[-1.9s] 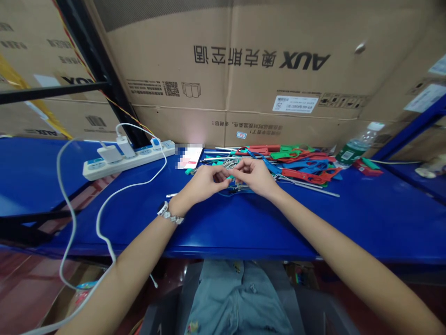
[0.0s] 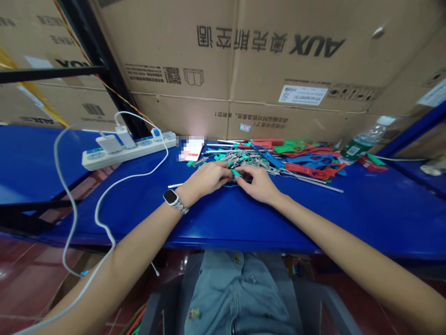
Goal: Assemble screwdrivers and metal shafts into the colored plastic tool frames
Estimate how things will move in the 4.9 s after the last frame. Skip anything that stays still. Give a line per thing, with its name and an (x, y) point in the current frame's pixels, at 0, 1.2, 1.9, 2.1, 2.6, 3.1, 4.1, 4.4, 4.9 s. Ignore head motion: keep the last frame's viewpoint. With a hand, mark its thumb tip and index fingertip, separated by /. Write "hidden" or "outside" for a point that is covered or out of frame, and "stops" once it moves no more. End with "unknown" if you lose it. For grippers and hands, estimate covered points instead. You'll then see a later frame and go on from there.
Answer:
small green plastic trigger: (236, 173) (236, 172) (227, 183) (227, 183) (227, 183) (230, 185) (229, 186) (227, 185) (234, 186)
left hand: (229, 178)/(230, 183) (228, 193)/(224, 182) (225, 190)/(224, 182) (225, 190)/(223, 183) (225, 189)/(223, 184) (225, 190)/(224, 184) (224, 190)/(223, 185) (222, 186)/(223, 185) (228, 184)/(226, 186)
right hand: (235, 178)/(230, 175) (236, 177)/(233, 170) (229, 186)/(227, 184) (228, 186)/(227, 185) (225, 185)/(224, 185) (228, 180)/(224, 183) (226, 182)/(223, 186) (229, 182)/(226, 186) (233, 187)/(230, 185)

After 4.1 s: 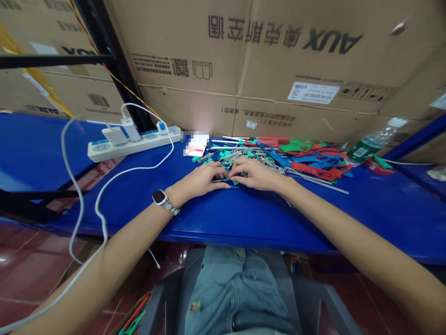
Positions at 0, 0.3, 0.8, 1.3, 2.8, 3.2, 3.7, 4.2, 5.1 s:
right hand: (232, 178)/(229, 183) (234, 179)/(231, 182) (239, 184)/(236, 182) (240, 185)/(239, 184) (240, 182)/(241, 183) (242, 183)/(239, 182) (242, 181)/(239, 182) (240, 182)/(237, 186) (243, 186)/(241, 184)

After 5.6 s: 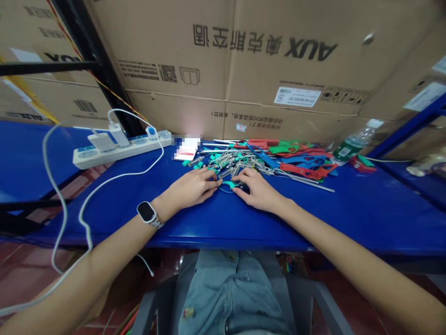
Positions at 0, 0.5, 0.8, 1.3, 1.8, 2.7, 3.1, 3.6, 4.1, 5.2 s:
blue plastic frame cover half: (263, 157) (263, 157) (263, 157) (263, 157) (264, 154) (245, 174) (239, 175) (231, 180) (230, 184) (228, 185)
left hand: (217, 187)/(222, 186) (215, 186)/(218, 189) (221, 190)/(226, 183) (235, 191)/(238, 177) (242, 156)/(242, 159) (231, 168)/(232, 166) (220, 165)/(218, 167) (212, 184)/(213, 184) stops
right hand: (232, 189)/(229, 182) (232, 188)/(225, 180) (233, 190)/(223, 186) (244, 179)/(239, 174) (260, 157)/(260, 150) (242, 172)/(233, 169) (233, 183)/(226, 170) (232, 190)/(226, 175) (230, 192)/(226, 177) (226, 194)/(223, 183)

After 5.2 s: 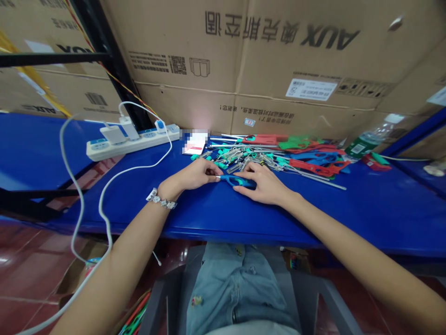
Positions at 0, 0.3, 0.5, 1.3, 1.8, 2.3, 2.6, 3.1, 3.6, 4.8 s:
blue tool frame with metal shaft: (233, 182) (234, 182) (236, 182) (238, 183) (238, 183) (238, 183) (238, 183) (238, 186) (237, 180) (237, 165)
blue plastic frame cover half: (237, 180) (238, 180) (240, 180) (243, 180) (243, 180) (243, 180) (243, 180) (243, 183) (243, 178) (245, 166)
left hand: (220, 179)/(222, 178) (218, 181)/(224, 178) (226, 180)/(228, 178) (228, 180)/(229, 179) (228, 181)/(229, 180) (228, 181)/(228, 181) (230, 182)/(230, 180) (233, 189)/(235, 181) (233, 178)/(230, 165) (246, 137)/(240, 149)
right hand: (235, 188)/(232, 177) (235, 188)/(233, 178) (235, 188)/(235, 179) (239, 187)/(240, 182) (240, 188)/(241, 183) (240, 189)/(241, 181) (239, 189)/(242, 182) (239, 192)/(242, 182) (238, 187)/(241, 178) (239, 172)/(238, 172)

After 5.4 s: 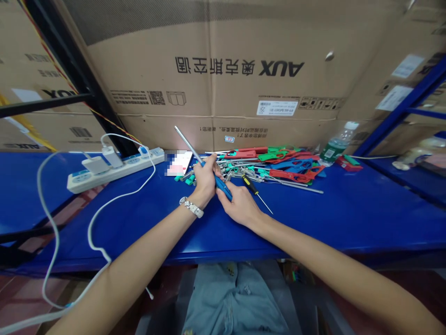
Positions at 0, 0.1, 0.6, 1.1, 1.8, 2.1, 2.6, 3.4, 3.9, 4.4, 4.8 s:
blue tool frame with metal shaft: (220, 183) (219, 183) (218, 184) (220, 181) (228, 180) (227, 181) (230, 180) (228, 181) (218, 187) (214, 187) (211, 191)
blue plastic frame cover half: (222, 185) (222, 185) (221, 186) (223, 183) (227, 181) (226, 182) (228, 181) (226, 181) (220, 190) (216, 190) (213, 193)
left hand: (218, 150)/(214, 170) (218, 150)/(214, 170) (219, 152)/(215, 171) (217, 145)/(221, 162) (230, 184)/(228, 183) (229, 183)/(226, 183) (230, 185)/(228, 186) (230, 180)/(228, 184) (209, 150)/(216, 167) (191, 147)/(208, 172) (179, 148)/(204, 174)
right hand: (218, 189)/(221, 194) (217, 189)/(221, 195) (218, 192)/(222, 193) (216, 186)/(218, 200) (227, 173)/(234, 178) (228, 173)/(233, 181) (232, 172)/(235, 178) (228, 174)/(231, 174) (216, 186)/(220, 198) (213, 196)/(218, 196) (212, 199)/(217, 201)

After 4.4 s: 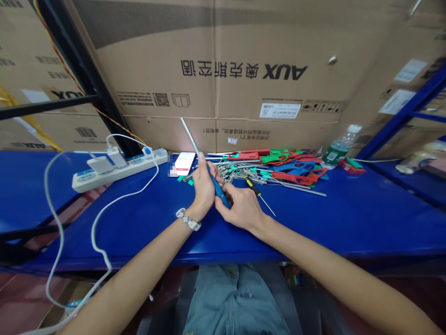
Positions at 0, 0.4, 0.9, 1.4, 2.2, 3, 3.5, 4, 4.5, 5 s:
blue tool frame with metal shaft: (217, 188) (214, 192) (220, 184) (220, 182) (237, 182) (236, 184) (235, 182) stops
blue plastic frame cover half: (220, 191) (217, 194) (222, 185) (220, 185) (235, 183) (235, 184) (234, 182) stops
left hand: (195, 149)/(211, 174) (183, 149)/(207, 175) (211, 155)/(225, 171) (229, 163)/(228, 172) (233, 196)/(235, 183) (235, 187)/(232, 192) (234, 186)/(232, 188) (235, 184)/(231, 185) (233, 186)/(236, 181) (234, 186)/(229, 189)
right hand: (216, 197)/(221, 198) (215, 200)/(219, 202) (220, 194)/(223, 199) (218, 191)/(230, 204) (235, 175)/(238, 188) (237, 176)/(241, 188) (236, 176)/(238, 180) (232, 175)/(238, 182) (238, 174)/(239, 174) (240, 175)/(240, 172)

